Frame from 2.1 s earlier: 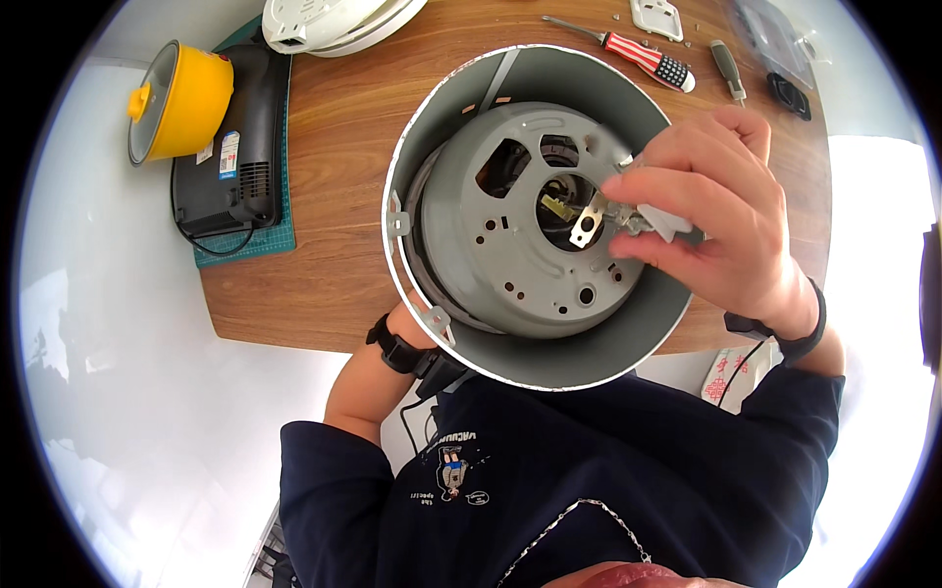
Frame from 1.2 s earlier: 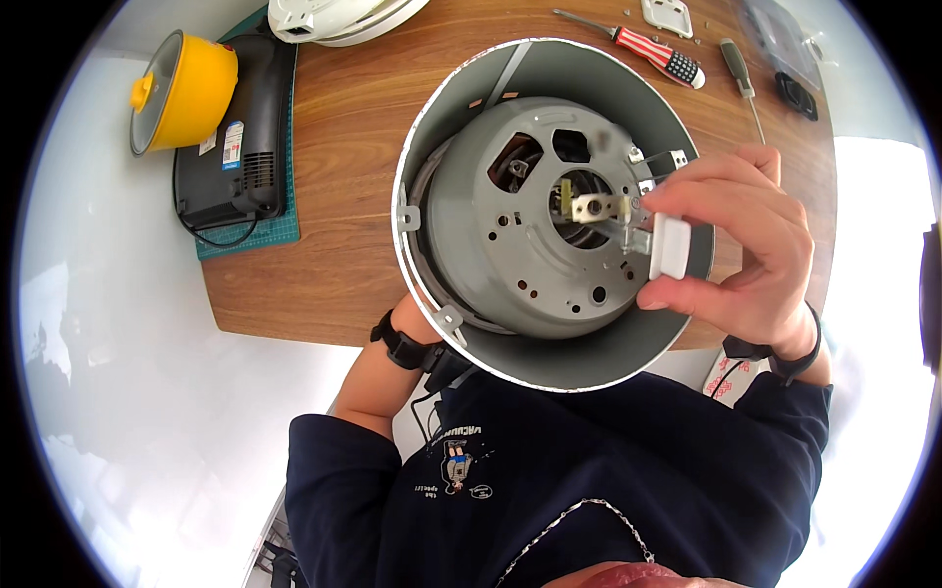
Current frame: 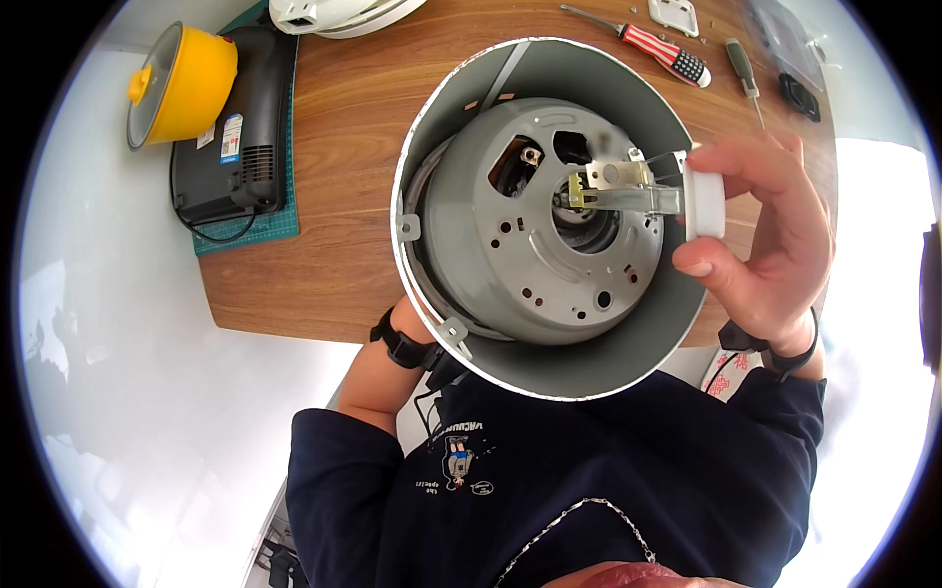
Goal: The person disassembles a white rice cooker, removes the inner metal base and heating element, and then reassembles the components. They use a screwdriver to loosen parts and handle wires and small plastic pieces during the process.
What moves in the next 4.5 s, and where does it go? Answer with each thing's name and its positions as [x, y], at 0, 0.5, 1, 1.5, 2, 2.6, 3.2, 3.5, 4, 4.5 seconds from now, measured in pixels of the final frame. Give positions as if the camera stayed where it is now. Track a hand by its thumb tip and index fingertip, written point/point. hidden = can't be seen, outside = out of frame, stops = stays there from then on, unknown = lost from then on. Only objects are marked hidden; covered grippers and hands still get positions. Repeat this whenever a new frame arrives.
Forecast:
metal switch lever with white button: [648, 198] [634, 238] [641, 243] [617, 267] [608, 271] [563, 270] [574, 278] [581, 277] [582, 299] [587, 320]
right hand: [651, 281]/[697, 154] [621, 323]/[686, 260] [635, 365]/[667, 264] [597, 372]/[616, 316] [565, 343]/[588, 289] [598, 338]/[566, 321] [599, 347]/[569, 339] [605, 331]/[564, 313] [594, 335]/[565, 336] [588, 335]/[573, 333]

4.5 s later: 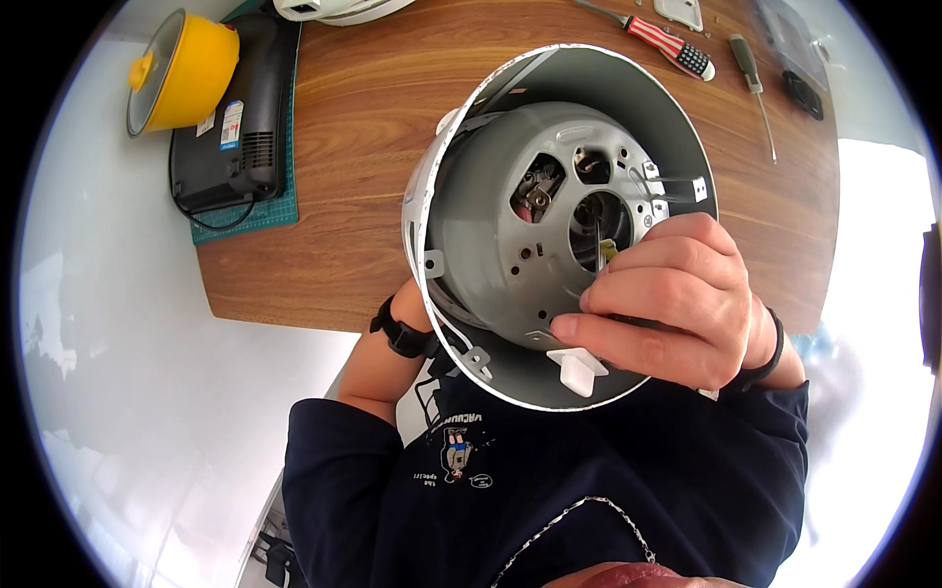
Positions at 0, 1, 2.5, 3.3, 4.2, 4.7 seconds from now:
white rice cooker body: hidden hidden [556, 143] [547, 86] [562, 92] [593, 98]
metal switch lever with white button: [592, 306] [579, 305] [585, 185] [459, 83] [501, 65] [492, 66]
right hand: [592, 322]/[578, 318] [591, 331]/[564, 330] [587, 225]/[554, 196] [480, 97]/[464, 78] [486, 75]/[472, 54] [492, 71]/[496, 57]

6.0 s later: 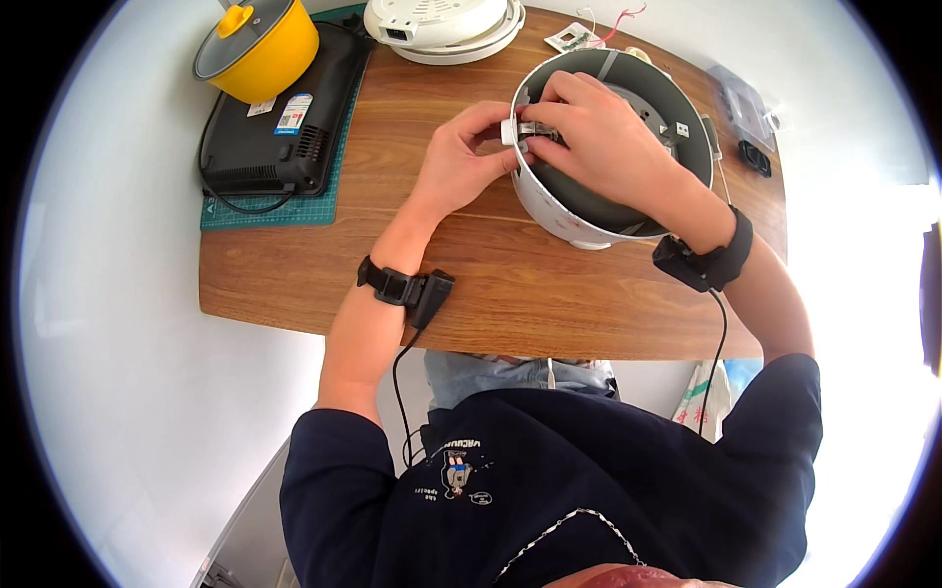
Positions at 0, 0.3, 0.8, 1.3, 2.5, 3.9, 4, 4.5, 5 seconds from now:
metal switch lever with white button: [537, 131] [554, 132] [550, 131] [549, 136] [559, 120] [608, 140] [607, 141] [599, 140] [596, 141]
left hand: [528, 158]/[525, 112] [526, 152]/[528, 115] [523, 152]/[522, 115] [522, 162]/[522, 118] [516, 135]/[515, 88] [465, 119]/[472, 107] [469, 120]/[476, 108] [556, 78]/[562, 64] [569, 62]/[546, 28]
right hand: [534, 142]/[532, 123] [597, 96]/[588, 74] [618, 143]/[613, 119] [614, 146]/[606, 129] [623, 141]/[609, 123] [659, 163]/[646, 147] [659, 164]/[646, 149] [655, 161]/[644, 149] [648, 159]/[637, 150]

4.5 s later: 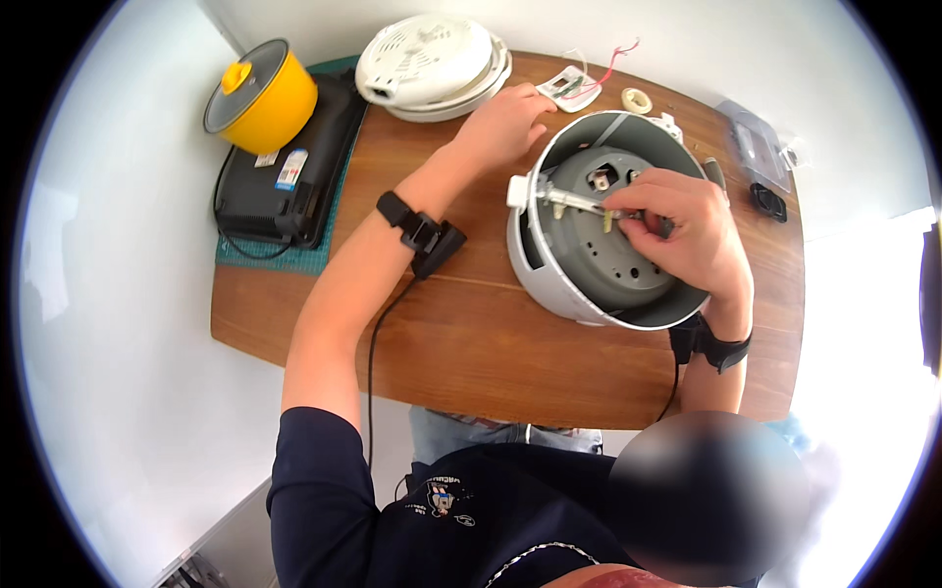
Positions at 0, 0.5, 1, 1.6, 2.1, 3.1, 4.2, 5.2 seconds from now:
white control panel with wires: [570, 88] [566, 81] [548, 68] [435, 144] [463, 179] [408, 233] [408, 227] [419, 219]
left hand: [545, 129]/[551, 113] [567, 109]/[544, 74] [549, 90]/[539, 66] [430, 152]/[428, 101] [473, 232]/[461, 123] [368, 273]/[452, 183] [374, 288]/[441, 166] [393, 267]/[445, 167]

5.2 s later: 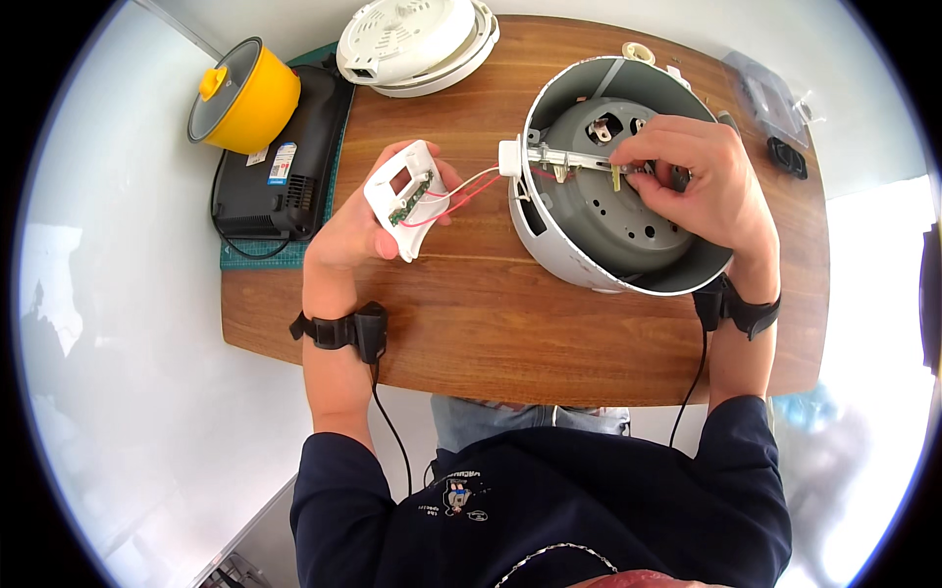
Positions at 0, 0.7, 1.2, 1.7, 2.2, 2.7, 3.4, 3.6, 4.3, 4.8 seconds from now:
white control panel with wires: [408, 197] [411, 191] [402, 185] [405, 216] [436, 234] [454, 226] [429, 190] [432, 196] [472, 216] [468, 208]
left hand: [386, 253]/[438, 140] [423, 238]/[420, 152] [435, 233]/[403, 141] [465, 293]/[385, 150] [497, 312]/[409, 166] [507, 295]/[426, 162] [495, 258]/[415, 145] [477, 249]/[419, 143] [511, 261]/[452, 170] [491, 239]/[464, 161]

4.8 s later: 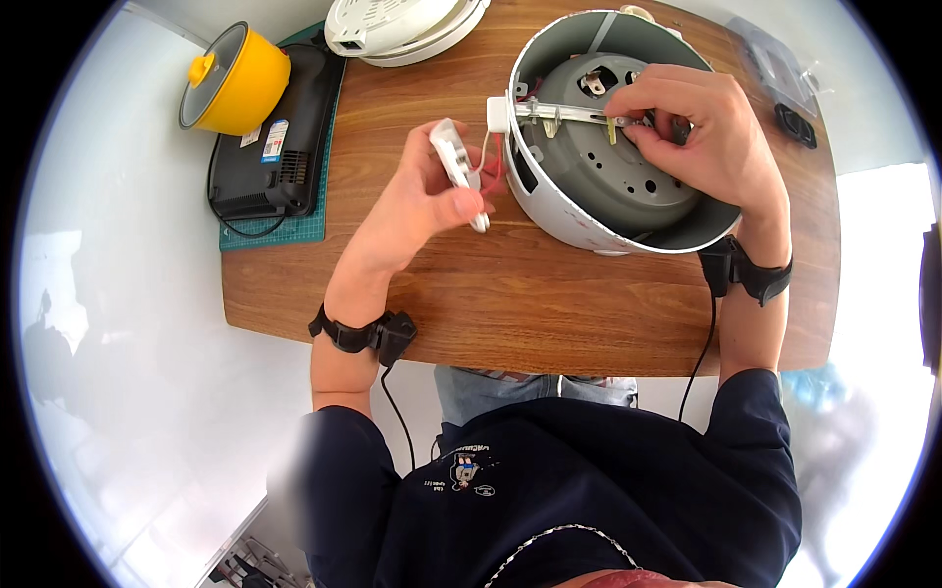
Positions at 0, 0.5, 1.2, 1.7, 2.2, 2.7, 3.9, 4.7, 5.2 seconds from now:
white control panel with wires: [461, 171] [490, 180] [484, 140] [480, 127] [488, 125] [494, 123] [487, 131] [491, 131] [494, 136]
left hand: [483, 198]/[458, 125] [532, 252]/[469, 112] [541, 211]/[463, 73] [532, 201]/[462, 60] [538, 203]/[466, 57] [531, 211]/[479, 57] [541, 219]/[459, 64] [534, 226]/[476, 71] [534, 231]/[512, 96]

